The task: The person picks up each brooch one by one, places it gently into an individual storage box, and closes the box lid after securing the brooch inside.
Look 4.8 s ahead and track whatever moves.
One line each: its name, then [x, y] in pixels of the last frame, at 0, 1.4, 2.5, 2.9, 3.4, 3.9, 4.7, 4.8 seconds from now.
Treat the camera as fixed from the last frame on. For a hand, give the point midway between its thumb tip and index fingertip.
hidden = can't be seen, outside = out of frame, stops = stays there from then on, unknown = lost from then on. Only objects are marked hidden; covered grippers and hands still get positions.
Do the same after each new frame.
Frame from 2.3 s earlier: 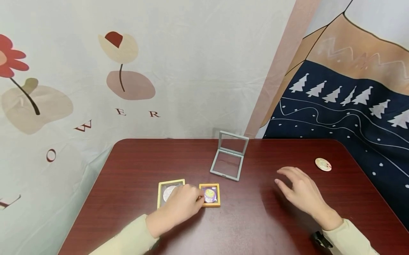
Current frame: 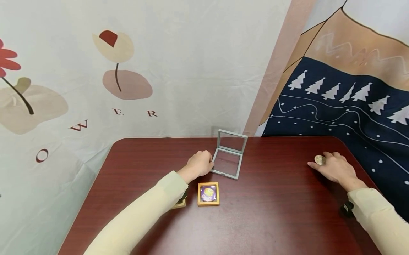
gray hinged display box: [227, 159] [233, 161] [239, 163] [241, 165] stops
round cream brooch: [321, 161] [322, 157] [290, 153] [277, 155] [264, 159] [253, 163] [242, 169] [242, 169]
left hand: [207, 166] [212, 172] [221, 175] [222, 178] stops
right hand: [313, 158] [316, 157] [283, 153] [270, 155] [257, 160] [245, 164] [234, 170] [234, 171]

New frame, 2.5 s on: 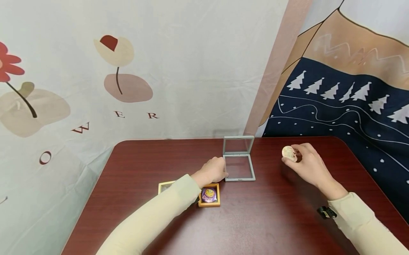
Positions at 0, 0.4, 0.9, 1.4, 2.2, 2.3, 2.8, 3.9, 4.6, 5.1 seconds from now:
round cream brooch: [289, 154] [277, 156] [264, 160] [253, 164] [243, 169] stops
right hand: [283, 154] [270, 156] [257, 160] [246, 165] [235, 171] [235, 172] [235, 170] [248, 141] [251, 148] [252, 158]

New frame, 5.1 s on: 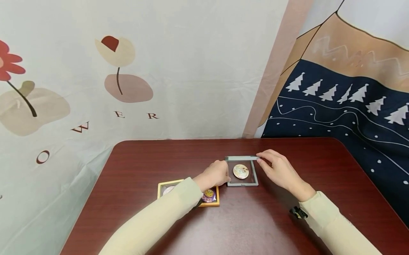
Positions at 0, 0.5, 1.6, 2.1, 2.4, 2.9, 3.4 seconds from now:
right hand: [252, 158] [252, 168] [250, 181] [251, 183] stops

